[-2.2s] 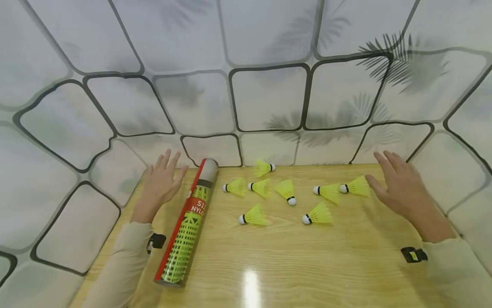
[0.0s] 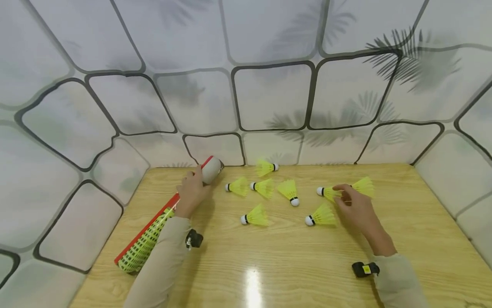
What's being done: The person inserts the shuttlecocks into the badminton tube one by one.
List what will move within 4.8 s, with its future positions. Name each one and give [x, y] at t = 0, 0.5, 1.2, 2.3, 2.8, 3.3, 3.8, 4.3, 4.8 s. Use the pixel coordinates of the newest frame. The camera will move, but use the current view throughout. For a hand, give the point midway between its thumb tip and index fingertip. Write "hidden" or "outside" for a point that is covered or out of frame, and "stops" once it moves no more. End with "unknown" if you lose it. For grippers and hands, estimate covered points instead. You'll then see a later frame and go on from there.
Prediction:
badminton tube: [172, 211] [175, 205] [181, 199] [200, 197] [206, 198] [213, 200] stops
yellow shuttlecock: [330, 192] [331, 193] [336, 182] [315, 162] [302, 162] [285, 168] [281, 167] [277, 168] [275, 166]
left hand: [205, 174] [209, 167] [212, 162] [235, 176] [241, 180] [251, 185] stops
right hand: [333, 193] [335, 192] [344, 181] [333, 164] [320, 166] [296, 175] [288, 179] [282, 183] [280, 183]

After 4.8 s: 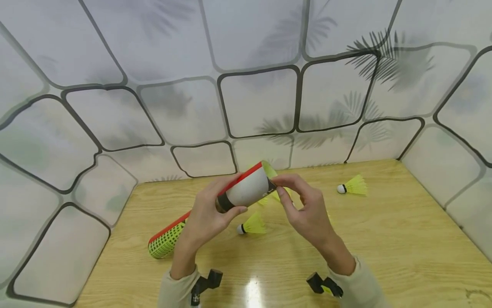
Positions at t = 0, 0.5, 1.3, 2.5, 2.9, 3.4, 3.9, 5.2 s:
badminton tube: [208, 210] [203, 209] [193, 209] [190, 209] [190, 210] [193, 210] [198, 211] [210, 213]
yellow shuttlecock: [313, 220] [313, 220] [313, 220] [315, 220] [312, 208] [308, 194] [304, 181] [284, 170]
left hand: [245, 192] [238, 190] [224, 185] [222, 185] [223, 185] [227, 187] [234, 189] [248, 194]
right hand: [275, 187] [298, 182] [319, 202] [318, 213] [317, 205] [318, 194] [315, 182] [290, 181]

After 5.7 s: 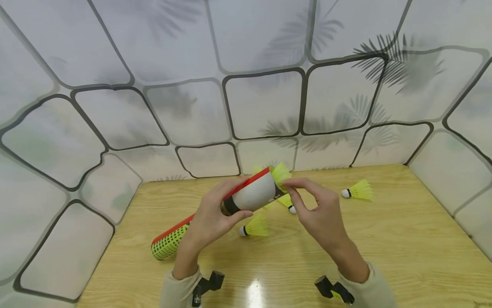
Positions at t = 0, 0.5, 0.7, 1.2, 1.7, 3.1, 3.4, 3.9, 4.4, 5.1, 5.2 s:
badminton tube: [213, 214] [213, 214] [213, 214] [213, 214] [205, 212] [197, 211] [198, 211] [198, 210] stops
yellow shuttlecock: [280, 175] [277, 174] [277, 175] [275, 176] [266, 174] hidden hidden hidden hidden hidden hidden
yellow shuttlecock: [357, 191] [357, 191] [357, 191] [357, 191] [357, 191] [357, 191] [357, 191] [352, 191] [354, 190] [356, 176] [355, 174]
left hand: [252, 197] [252, 197] [252, 197] [252, 197] [241, 193] [232, 189] [233, 189] [233, 189] [234, 190] [238, 192] [238, 192]
right hand: [284, 188] [281, 191] [282, 192] [282, 194] [298, 182] [366, 177] [365, 180] [360, 187] [362, 186] [364, 173] [363, 171]

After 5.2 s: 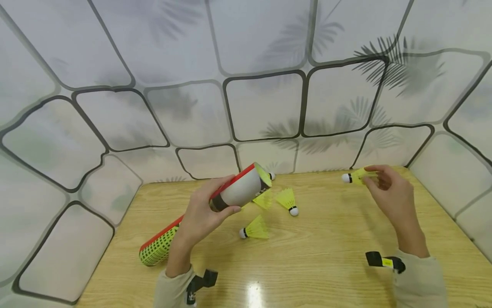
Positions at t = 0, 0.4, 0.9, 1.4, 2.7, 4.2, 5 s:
badminton tube: [201, 214] [203, 215] [205, 214] [209, 215] [217, 218] [216, 218] [207, 216]
yellow shuttlecock: [357, 176] [357, 170] [354, 167] [342, 167] [304, 176] [283, 179] [271, 178]
left hand: [239, 193] [240, 194] [243, 195] [246, 197] [256, 200] [256, 200] [246, 197]
right hand: [364, 174] [364, 169] [360, 168] [349, 170] [312, 183] [285, 194] [288, 188]

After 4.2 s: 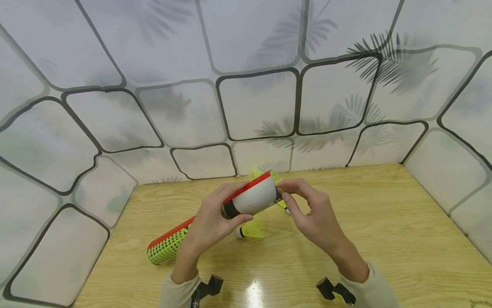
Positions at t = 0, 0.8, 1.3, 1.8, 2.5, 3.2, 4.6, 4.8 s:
badminton tube: [211, 218] [201, 217] [182, 221] [169, 223] [171, 223] [181, 219] [204, 215] [206, 215]
yellow shuttlecock: [251, 229] [251, 229] [251, 229] [251, 229] [249, 231] [265, 206] [295, 167] [295, 166]
left hand: [251, 200] [241, 196] [220, 191] [206, 189] [207, 189] [217, 189] [239, 195] [242, 195]
right hand: [279, 193] [282, 187] [264, 202] [252, 221] [251, 229] [269, 206] [306, 170] [308, 170]

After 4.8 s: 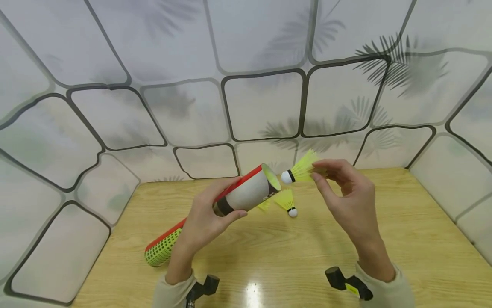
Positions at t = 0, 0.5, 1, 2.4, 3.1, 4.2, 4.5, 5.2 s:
badminton tube: [208, 216] [213, 216] [213, 217] [211, 216] [208, 216] [186, 220] [180, 220] [178, 221]
yellow shuttlecock: [301, 169] [286, 174] [279, 176] [272, 175] [268, 173] hidden hidden hidden
left hand: [245, 197] [252, 199] [251, 199] [249, 199] [245, 198] [223, 190] [217, 189] [216, 190]
right hand: [313, 173] [297, 180] [286, 186] [279, 190] [280, 186] [288, 189] [286, 194] [289, 203]

